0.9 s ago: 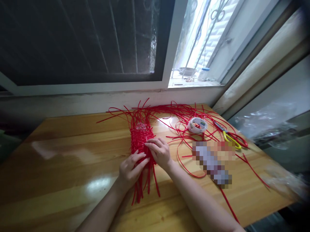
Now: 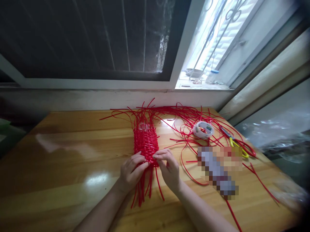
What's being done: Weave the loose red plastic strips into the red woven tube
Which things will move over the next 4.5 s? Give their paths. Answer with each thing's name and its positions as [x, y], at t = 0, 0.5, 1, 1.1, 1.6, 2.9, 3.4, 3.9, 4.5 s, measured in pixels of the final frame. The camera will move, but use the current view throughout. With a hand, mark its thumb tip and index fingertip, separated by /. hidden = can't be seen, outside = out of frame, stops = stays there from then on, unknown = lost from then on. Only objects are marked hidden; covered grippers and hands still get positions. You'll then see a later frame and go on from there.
left hand: [145, 166]/[149, 165] [145, 165]/[147, 167] [146, 166]/[150, 166] [147, 167]/[151, 167] [145, 164]/[152, 162] [145, 162]/[149, 160] [144, 161]/[149, 159] [145, 161]/[149, 156] [144, 162]/[148, 156]
right hand: [158, 158]/[155, 160] [155, 160]/[149, 161] [157, 163]/[149, 158] [157, 162]/[150, 159] [171, 161]/[168, 158] [159, 190]/[154, 179] [148, 179]/[149, 160] [151, 162]/[148, 158] [145, 164]/[143, 160]

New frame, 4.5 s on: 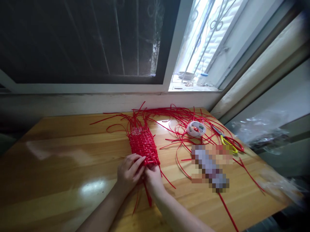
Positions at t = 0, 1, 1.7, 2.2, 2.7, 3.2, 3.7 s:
right hand: [142, 165]/[140, 161] [145, 163]/[143, 163] [147, 162]/[144, 158] [146, 162]/[144, 156] [146, 161]/[146, 157] [146, 161]/[143, 158] [146, 163]/[143, 162]

